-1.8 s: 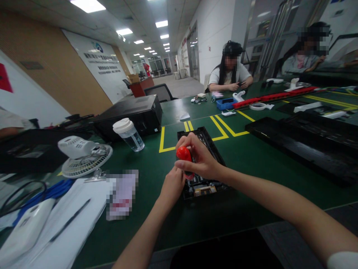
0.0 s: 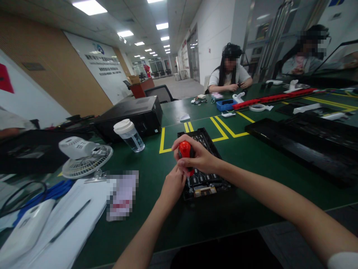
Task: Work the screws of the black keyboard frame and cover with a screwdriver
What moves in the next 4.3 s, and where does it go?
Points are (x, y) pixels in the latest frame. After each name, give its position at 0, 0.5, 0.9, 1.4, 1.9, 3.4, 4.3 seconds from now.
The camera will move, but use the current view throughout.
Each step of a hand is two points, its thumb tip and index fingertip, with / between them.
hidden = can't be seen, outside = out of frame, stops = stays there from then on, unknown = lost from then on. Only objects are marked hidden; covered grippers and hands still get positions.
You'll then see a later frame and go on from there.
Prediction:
right hand: (178, 166)/(175, 150) (190, 144)/(178, 147) (187, 148)/(175, 149) (186, 151)/(175, 150) (186, 154)/(178, 150) (177, 165)/(185, 151) (175, 166)/(167, 148)

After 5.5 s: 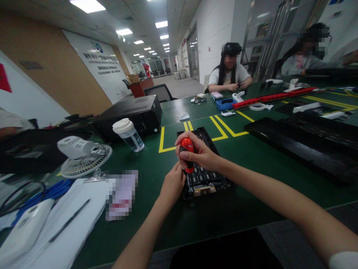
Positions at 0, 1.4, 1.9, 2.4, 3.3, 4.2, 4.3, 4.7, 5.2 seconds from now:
right hand: (182, 156)/(179, 145) (187, 149)/(180, 145) (184, 156)/(188, 147) (183, 158)/(188, 148) (178, 164)/(187, 149) (171, 163)/(185, 147) (171, 162)/(185, 147) (174, 159)/(186, 145) (174, 161)/(179, 141)

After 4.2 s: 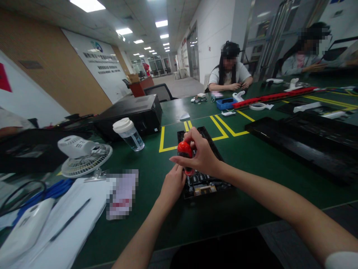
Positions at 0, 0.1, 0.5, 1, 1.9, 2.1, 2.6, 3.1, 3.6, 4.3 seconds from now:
right hand: (172, 162)/(185, 146) (171, 161)/(186, 146) (174, 158)/(187, 144) (174, 160)/(179, 140) (183, 150)/(180, 148) (191, 145)/(180, 146) (188, 147)/(177, 146) (188, 149)/(178, 147) (187, 151)/(179, 150) (183, 158)/(184, 152)

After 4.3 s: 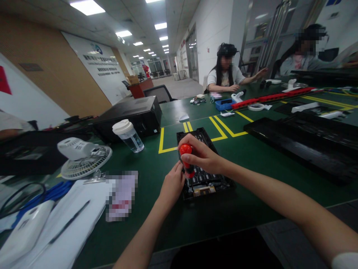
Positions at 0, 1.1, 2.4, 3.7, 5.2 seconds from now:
red and black screwdriver: (187, 161) (186, 159) (185, 159) (186, 159) (233, 156)
black keyboard frame with key holes: (202, 170) (203, 170) (202, 169) (202, 166) (202, 160)
right hand: (181, 159)/(182, 153) (175, 162)/(185, 151) (171, 162)/(185, 152) (169, 157)/(188, 152) (221, 136)/(219, 142)

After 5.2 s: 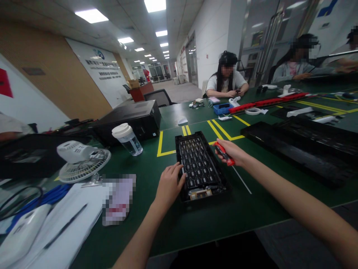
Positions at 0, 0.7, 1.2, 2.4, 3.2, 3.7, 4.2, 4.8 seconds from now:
red and black screwdriver: (228, 159) (249, 156) (307, 148) (319, 191) (302, 214) (279, 206) (274, 201) (271, 197)
black keyboard frame with key holes: (198, 164) (198, 161) (187, 144) (179, 136) (176, 132) (174, 129) stops
black keyboard cover: (294, 151) (294, 151) (293, 147) (283, 156) (246, 174) (220, 184) (217, 182) (215, 179)
left hand: (184, 174)/(184, 167) (206, 197)/(205, 180) (192, 167)/(190, 156) (185, 153)/(181, 146) (177, 146)/(178, 139) (173, 138)/(173, 134) (190, 185)/(191, 173) (190, 208)/(194, 198)
right hand: (217, 140)/(215, 145) (229, 148)/(228, 141) (286, 156)/(299, 145) (317, 191)/(305, 179) (314, 215)/(286, 203) (288, 207)/(262, 204) (272, 198)/(254, 197) (268, 192)/(255, 190)

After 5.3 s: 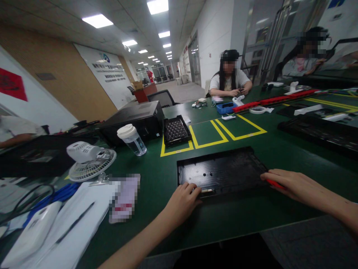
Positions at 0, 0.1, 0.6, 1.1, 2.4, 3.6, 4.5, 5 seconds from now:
red and black screwdriver: (275, 184) (275, 183) (268, 160) (247, 135) (237, 151) (247, 153) (246, 155) (246, 156)
left hand: (200, 202)/(202, 193) (200, 201)/(201, 192) (203, 179)/(202, 174) (213, 178)/(211, 173) (198, 181)/(201, 179) (204, 187)/(204, 184) stops
right hand: (274, 182)/(261, 180) (273, 183)/(260, 179) (259, 166)/(250, 158) (235, 127)/(242, 120) (241, 129)/(245, 127) (267, 134)/(268, 131) (267, 137)/(265, 132) (277, 148)/(265, 134)

